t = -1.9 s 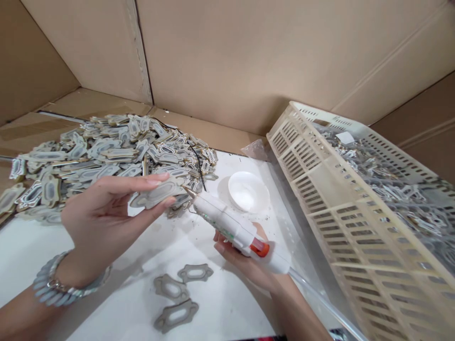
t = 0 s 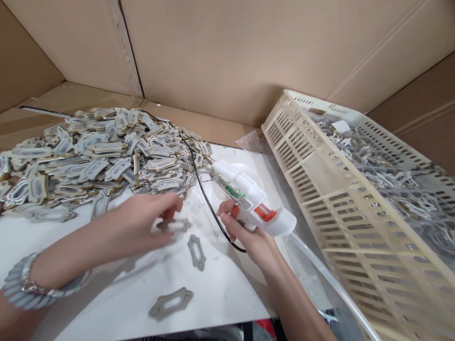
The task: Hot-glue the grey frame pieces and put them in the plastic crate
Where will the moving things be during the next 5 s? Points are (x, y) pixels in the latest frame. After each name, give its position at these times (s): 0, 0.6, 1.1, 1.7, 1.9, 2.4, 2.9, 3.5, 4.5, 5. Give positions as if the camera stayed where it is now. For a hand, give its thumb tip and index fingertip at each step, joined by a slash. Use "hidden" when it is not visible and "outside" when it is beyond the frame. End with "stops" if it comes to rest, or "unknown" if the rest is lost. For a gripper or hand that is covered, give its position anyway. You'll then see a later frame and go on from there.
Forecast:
white hot glue gun: (250, 199) (223, 217) (220, 216) (221, 215) (221, 215) (246, 203) (243, 215) (268, 205) (223, 226) (222, 225)
grey frame piece: (173, 224) (157, 180) (155, 183) (155, 181) (156, 182) (186, 212) (196, 232) (174, 195) (143, 181) (143, 181)
left hand: (162, 228)/(168, 223) (152, 187)/(153, 189) (151, 194)/(151, 194) (149, 196)/(150, 197) (149, 201)/(151, 197) (182, 215)/(181, 212) (192, 203)/(200, 215) (176, 196)/(186, 180) (160, 189)/(146, 169) (161, 189)/(146, 172)
right hand: (216, 215)/(223, 221) (206, 232)/(218, 238) (204, 231)/(214, 237) (205, 231)/(215, 237) (205, 230)/(215, 236) (207, 227)/(213, 213) (200, 240)/(208, 222) (223, 226)/(227, 219) (191, 249)/(210, 243) (191, 246)/(210, 241)

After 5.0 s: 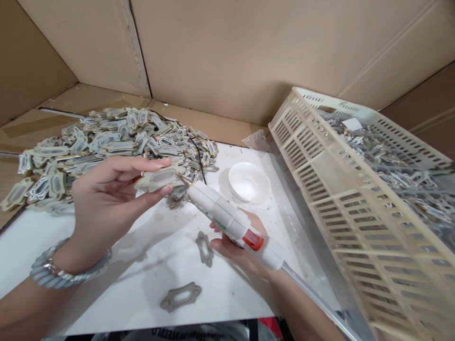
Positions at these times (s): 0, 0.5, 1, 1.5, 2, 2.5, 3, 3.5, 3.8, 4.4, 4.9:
white hot glue gun: (231, 222) (231, 220) (235, 216) (247, 203) (250, 202) (258, 199) (242, 210) (222, 216) (221, 217) (223, 216) (253, 199)
grey frame piece: (160, 177) (159, 177) (155, 176) (162, 153) hidden hidden hidden hidden hidden hidden hidden
grey frame piece: (205, 249) (205, 249) (205, 249) (205, 249) (205, 249) (207, 246) (175, 179) (169, 179) (168, 181) (168, 180) (204, 216)
left hand: (173, 186)/(160, 169) (174, 187)/(160, 169) (171, 185)/(152, 167) (169, 158)/(153, 145) (166, 164)/(156, 152) (198, 242)/(211, 243) (172, 186)/(177, 189) (170, 185)/(173, 186) (170, 184)/(171, 186) (168, 184)/(170, 188) (197, 217)/(198, 207)
right hand: (202, 242)/(219, 238) (202, 242)/(224, 240) (207, 233)/(226, 235) (218, 223)/(225, 220) (220, 221)/(227, 221) (225, 217)/(233, 216) (217, 224)/(229, 227) (210, 228)/(232, 236) (209, 228)/(231, 236) (208, 228)/(232, 234) (215, 226)/(222, 211)

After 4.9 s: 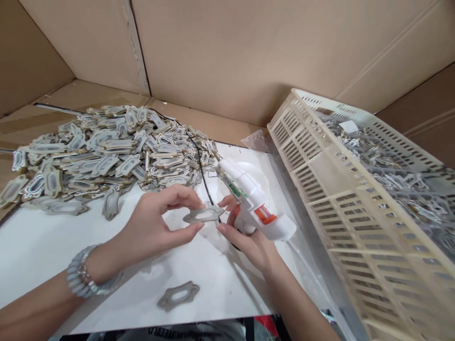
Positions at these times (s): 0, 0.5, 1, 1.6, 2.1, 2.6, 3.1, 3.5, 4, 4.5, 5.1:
white hot glue gun: (252, 199) (256, 196) (256, 200) (267, 194) (238, 217) (235, 215) (235, 216) (235, 214) (246, 200) (250, 196) (252, 194)
grey frame piece: (204, 215) (210, 221) (208, 238) (183, 203) (157, 172) (160, 176) (160, 176) (158, 175) (142, 145) hidden hidden
grey frame piece: (178, 296) (178, 296) (178, 296) (178, 296) (178, 296) (178, 296) (178, 296) (178, 296) (178, 296) (178, 296) (182, 283)
left hand: (196, 217)/(197, 206) (207, 230)/(197, 211) (209, 222)/(220, 227) (180, 211)/(191, 185) (168, 182)/(144, 159) (170, 186)/(147, 166) (170, 187)/(148, 167) (167, 187)/(143, 167) (157, 147)/(127, 135) (167, 144)/(152, 126) (167, 277)/(176, 282)
right hand: (214, 225)/(221, 210) (214, 226)/(227, 215) (222, 243)/(224, 225) (233, 226)/(235, 217) (205, 249)/(210, 237) (205, 247)/(210, 236) (204, 246)/(213, 237) (207, 244)/(214, 234) (215, 226)/(219, 223) (222, 218)/(225, 216) (223, 216)/(225, 215)

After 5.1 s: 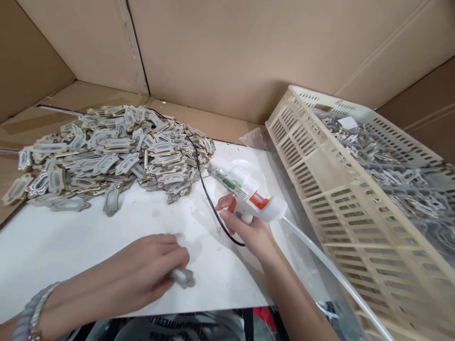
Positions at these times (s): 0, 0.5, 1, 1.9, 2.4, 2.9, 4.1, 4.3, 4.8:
white hot glue gun: (245, 190) (237, 200) (222, 210) (222, 211) (224, 210) (250, 195) (258, 197) (240, 215) (226, 220)
grey frame piece: (179, 276) (174, 177) (159, 173) (156, 175) (156, 173) (184, 198) (172, 193) (151, 177) (147, 177)
left hand: (165, 270)/(173, 275) (169, 177)/(162, 176) (162, 175)/(138, 185) (161, 178)/(145, 177) (159, 175)/(137, 178) (181, 205)/(159, 194) (176, 199)/(183, 187) (172, 187)/(158, 169) (165, 185)/(153, 167)
right hand: (217, 211)/(220, 210) (210, 218)/(215, 218) (202, 223)/(217, 229) (202, 224)/(213, 229) (204, 222)/(214, 228) (209, 218)/(213, 205) (214, 227)/(213, 215) (203, 241)/(213, 229) (192, 241)/(217, 237)

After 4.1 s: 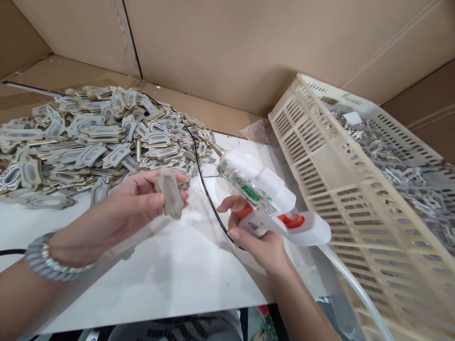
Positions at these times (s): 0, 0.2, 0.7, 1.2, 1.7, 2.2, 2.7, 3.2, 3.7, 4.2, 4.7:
white hot glue gun: (267, 197) (246, 215) (230, 221) (230, 221) (230, 221) (230, 219) (231, 218) (252, 192) (254, 189) (336, 183) (316, 201)
grey frame piece: (170, 193) (144, 174) (141, 174) (141, 176) (143, 177) (142, 175) (135, 173) (102, 127) (137, 113) hidden hidden
left hand: (176, 201)/(182, 185) (170, 185)/(152, 164) (161, 182)/(146, 161) (161, 184)/(143, 165) (161, 185)/(143, 168) (163, 181)/(144, 163) (154, 181)/(136, 160) (127, 137)/(100, 118) (154, 124)/(138, 101) (192, 106)/(192, 91) (282, 110)/(272, 111)
right hand: (218, 230)/(215, 216) (206, 245)/(215, 231) (193, 246)/(219, 239) (191, 245)/(218, 240) (190, 246)/(217, 241) (192, 244)/(217, 241) (199, 242)/(220, 238) (219, 213)/(228, 221) (224, 208)/(229, 216) (280, 188)/(280, 190) (298, 190)/(283, 190)

